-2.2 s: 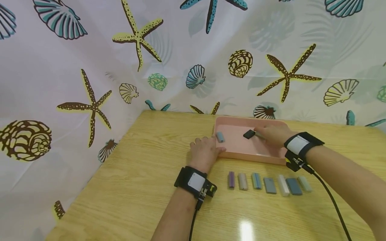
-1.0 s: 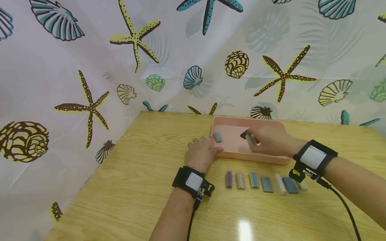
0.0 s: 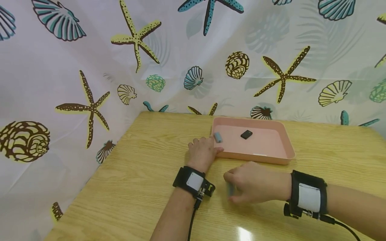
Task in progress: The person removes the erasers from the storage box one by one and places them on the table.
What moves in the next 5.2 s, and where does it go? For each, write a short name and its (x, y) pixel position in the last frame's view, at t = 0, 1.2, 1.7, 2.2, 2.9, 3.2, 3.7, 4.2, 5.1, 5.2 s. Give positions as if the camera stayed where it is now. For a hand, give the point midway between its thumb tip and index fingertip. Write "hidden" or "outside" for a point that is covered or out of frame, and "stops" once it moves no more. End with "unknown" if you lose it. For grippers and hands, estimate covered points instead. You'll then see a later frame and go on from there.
blue-sleeved eraser with green tip: (230, 189) (232, 206) stops
flat white eraser: (260, 155) hidden hidden (257, 152) (260, 150) (260, 145) (255, 145) (248, 178) (246, 203) (246, 202)
right hand: (229, 188) (245, 151) (242, 151) (255, 151) (257, 150) (255, 147) (251, 147) (245, 177) (245, 202) (243, 198)

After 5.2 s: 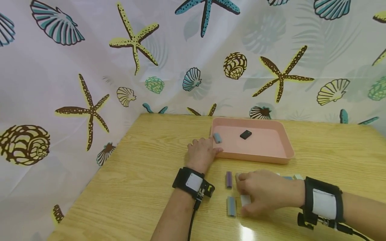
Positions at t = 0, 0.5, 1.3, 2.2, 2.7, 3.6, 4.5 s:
flat black eraser: (245, 135) (245, 135) (245, 134) (246, 134) (248, 138) (251, 159) (259, 199)
right hand: (242, 198) (243, 152) (249, 137) (247, 136) (250, 140) (253, 158) (259, 195)

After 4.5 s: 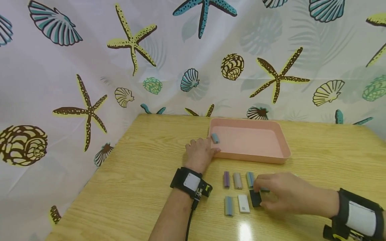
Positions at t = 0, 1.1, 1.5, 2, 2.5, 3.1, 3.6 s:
small light blue eraser: (215, 138) (215, 138) (215, 138) (215, 138) (215, 139) (224, 140) (233, 142)
right hand: (256, 195) (237, 164) (224, 144) (218, 137) (216, 139) (224, 139) (232, 142)

